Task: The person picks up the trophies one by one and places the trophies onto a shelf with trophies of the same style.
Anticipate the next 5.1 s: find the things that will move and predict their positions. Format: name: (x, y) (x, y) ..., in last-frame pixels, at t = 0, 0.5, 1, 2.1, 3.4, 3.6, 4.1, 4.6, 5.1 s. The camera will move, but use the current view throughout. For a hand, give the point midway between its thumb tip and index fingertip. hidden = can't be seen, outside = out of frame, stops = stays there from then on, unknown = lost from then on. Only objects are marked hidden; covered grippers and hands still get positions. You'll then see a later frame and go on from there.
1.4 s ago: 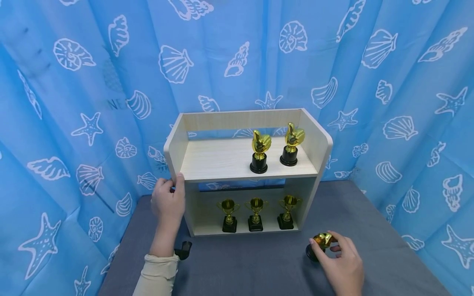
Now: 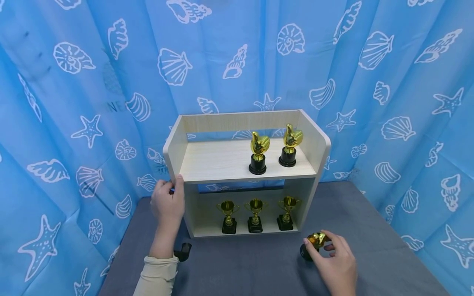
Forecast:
gold thumbs-up trophy with black base: (313, 244) (311, 244) (309, 243) (304, 243) (299, 242) stops
right hand: (317, 236) (316, 236) (314, 235) (308, 234) (303, 234) (303, 234) stops

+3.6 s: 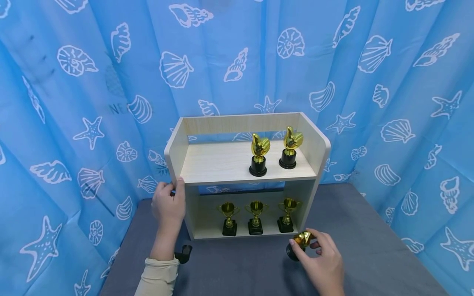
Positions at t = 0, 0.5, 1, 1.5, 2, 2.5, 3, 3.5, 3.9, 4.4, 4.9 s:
gold thumbs-up trophy with black base: (298, 244) (298, 245) (297, 244) (296, 243) (294, 239) (294, 237) (292, 237) (290, 236) stops
right hand: (303, 235) (301, 235) (300, 234) (299, 234) (298, 230) (297, 229) stops

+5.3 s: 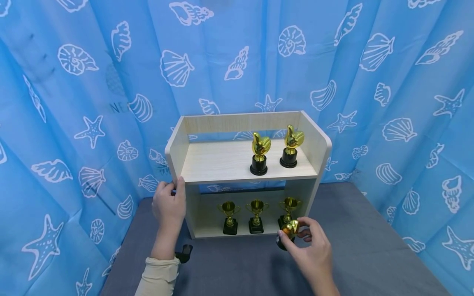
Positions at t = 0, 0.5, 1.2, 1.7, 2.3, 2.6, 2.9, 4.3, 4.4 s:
gold thumbs-up trophy with black base: (288, 232) (286, 232) (281, 231) (278, 230) (271, 229) (268, 228) (265, 228) (261, 225) (260, 224)
right hand: (292, 226) (289, 226) (285, 224) (281, 224) (274, 223) (270, 223) (268, 222) (263, 218) (263, 217)

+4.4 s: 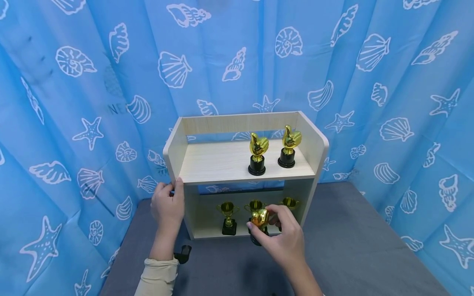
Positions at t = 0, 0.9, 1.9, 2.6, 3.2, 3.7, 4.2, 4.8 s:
gold thumbs-up trophy with black base: (258, 224) (254, 222) (254, 221) (253, 220) (253, 218) (252, 218) (252, 217) (255, 214)
right hand: (261, 217) (255, 216) (255, 214) (254, 213) (255, 213) (254, 211) (253, 211) (256, 206)

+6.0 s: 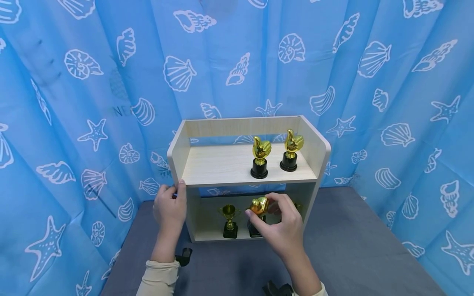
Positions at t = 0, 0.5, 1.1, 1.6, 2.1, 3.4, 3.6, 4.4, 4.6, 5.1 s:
gold thumbs-up trophy with black base: (258, 213) (258, 211) (257, 210) (258, 208) (258, 206) (258, 205) (259, 204) (255, 202) stops
right hand: (260, 205) (260, 204) (259, 202) (259, 199) (260, 199) (261, 197) (261, 196) (259, 193) stops

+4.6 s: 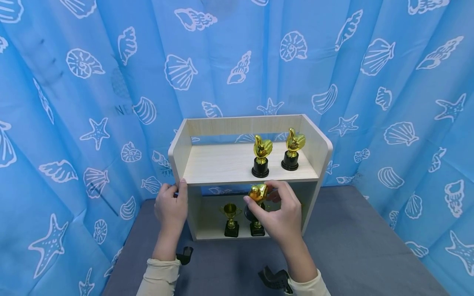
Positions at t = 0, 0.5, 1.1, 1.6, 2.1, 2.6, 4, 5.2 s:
gold thumbs-up trophy with black base: (256, 201) (256, 200) (254, 197) (250, 193) (246, 190) (241, 187) (237, 179) (233, 170)
right hand: (259, 192) (258, 190) (258, 188) (253, 185) (249, 181) (244, 179) (239, 171) (235, 160)

